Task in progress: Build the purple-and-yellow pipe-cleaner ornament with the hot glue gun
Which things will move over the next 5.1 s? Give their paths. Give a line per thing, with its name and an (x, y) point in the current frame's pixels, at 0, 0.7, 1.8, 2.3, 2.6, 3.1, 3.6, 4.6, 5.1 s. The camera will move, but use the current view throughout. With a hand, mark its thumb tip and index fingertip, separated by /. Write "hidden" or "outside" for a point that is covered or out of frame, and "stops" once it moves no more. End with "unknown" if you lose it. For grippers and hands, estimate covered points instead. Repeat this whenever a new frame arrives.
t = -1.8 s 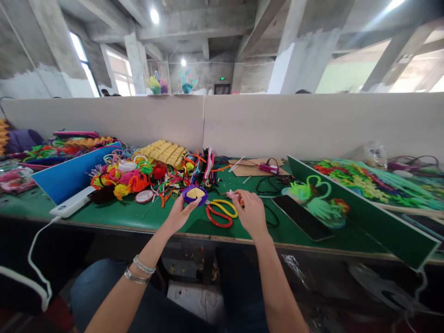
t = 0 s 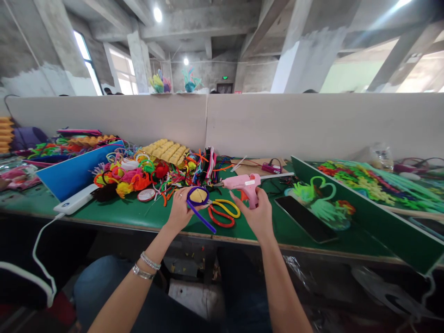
pink hot glue gun: (246, 185) (226, 192) (225, 192) (225, 192) (226, 192) (228, 192) (231, 191) stops
right hand: (235, 196)/(246, 191) (227, 201)/(233, 195) (229, 202)/(232, 196) (232, 202)/(233, 196) (232, 202)/(234, 195) (234, 202)/(236, 196) (236, 202)/(239, 195) (239, 201)/(242, 195) (234, 200)/(241, 196)

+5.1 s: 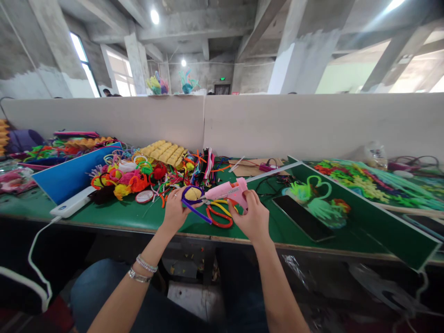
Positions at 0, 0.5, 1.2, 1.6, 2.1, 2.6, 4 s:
left hand: (196, 201)/(189, 187) (197, 201)/(189, 187) (197, 202)/(189, 186) (198, 204)/(189, 187) (201, 208)/(191, 189) stops

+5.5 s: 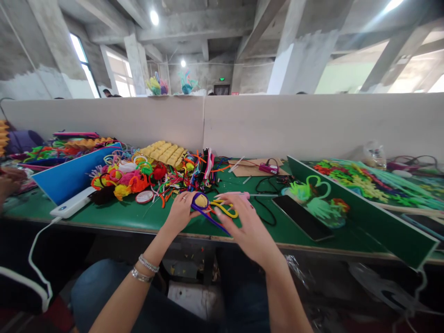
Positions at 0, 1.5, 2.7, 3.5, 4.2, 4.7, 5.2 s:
left hand: (202, 209)/(197, 193) (207, 215)/(201, 198) (205, 209)/(201, 199) (204, 202)/(204, 199) stops
right hand: (219, 214)/(216, 199) (210, 209)/(211, 216) (211, 211)/(213, 219) (214, 212)/(215, 221) (215, 213)/(214, 221) (216, 213)/(217, 223) (215, 214)/(219, 226)

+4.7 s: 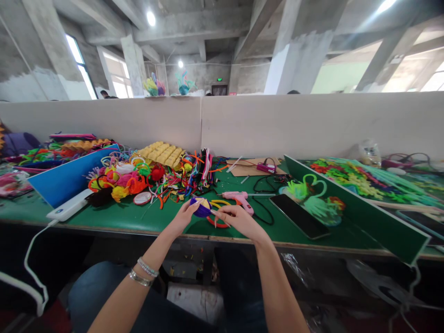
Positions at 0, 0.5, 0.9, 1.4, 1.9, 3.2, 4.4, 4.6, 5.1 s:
left hand: (200, 201)/(203, 200) (201, 203)/(203, 201) (199, 203)/(203, 201) (196, 201)/(202, 200) (196, 201)/(201, 201) (191, 200)/(196, 198) (197, 209)/(200, 201) (198, 209)/(200, 201) (186, 194)/(200, 196)
right hand: (213, 213)/(215, 222) (212, 214)/(216, 226) (214, 213)/(217, 224) (213, 214)/(217, 224) (213, 216)/(216, 225) (209, 213)/(208, 221) (211, 219)/(211, 231) (211, 218)/(211, 229) (211, 218)/(215, 204)

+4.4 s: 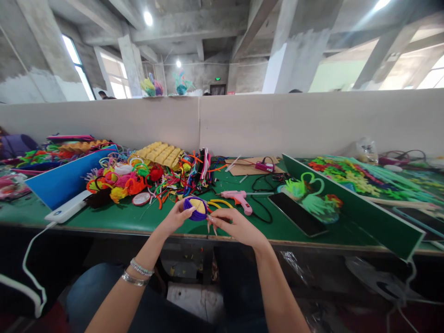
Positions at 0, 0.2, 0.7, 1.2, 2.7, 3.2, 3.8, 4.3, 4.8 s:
left hand: (195, 208)/(198, 201) (196, 208)/(199, 201) (184, 194)/(199, 195) (186, 202)/(201, 197) (199, 216)/(198, 200) (200, 217)/(198, 200) (200, 213)/(196, 197) (203, 220)/(196, 198) (202, 224)/(195, 199)
right hand: (209, 218)/(209, 231) (210, 217)/(209, 229) (210, 218)/(213, 203) (212, 205)/(212, 202) stops

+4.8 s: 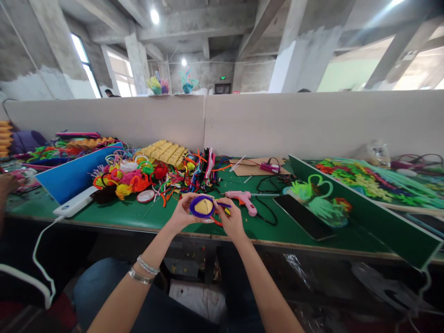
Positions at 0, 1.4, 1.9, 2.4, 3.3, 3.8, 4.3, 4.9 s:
purple-and-yellow pipe-cleaner ornament: (203, 206) (198, 198) (193, 196) (189, 193) (188, 198) (189, 198) (193, 202) (177, 192)
scissors with red and yellow handles: (220, 215) (220, 215) (218, 210) (215, 209) (216, 209) (217, 210) (218, 211) (198, 200)
left hand: (207, 223)/(201, 199) (187, 192)/(202, 194) (185, 188)/(199, 194) (179, 186)/(192, 194) (187, 186)/(187, 201) (187, 187)/(189, 203) (191, 191)/(191, 205) (173, 185)/(175, 196)
right hand: (216, 204)/(214, 204) (217, 209)/(219, 210) (218, 214)/(221, 204) (218, 216)/(220, 208) (214, 217)/(216, 201) (214, 216)/(217, 209) (213, 216)/(216, 209) (193, 204)/(198, 198)

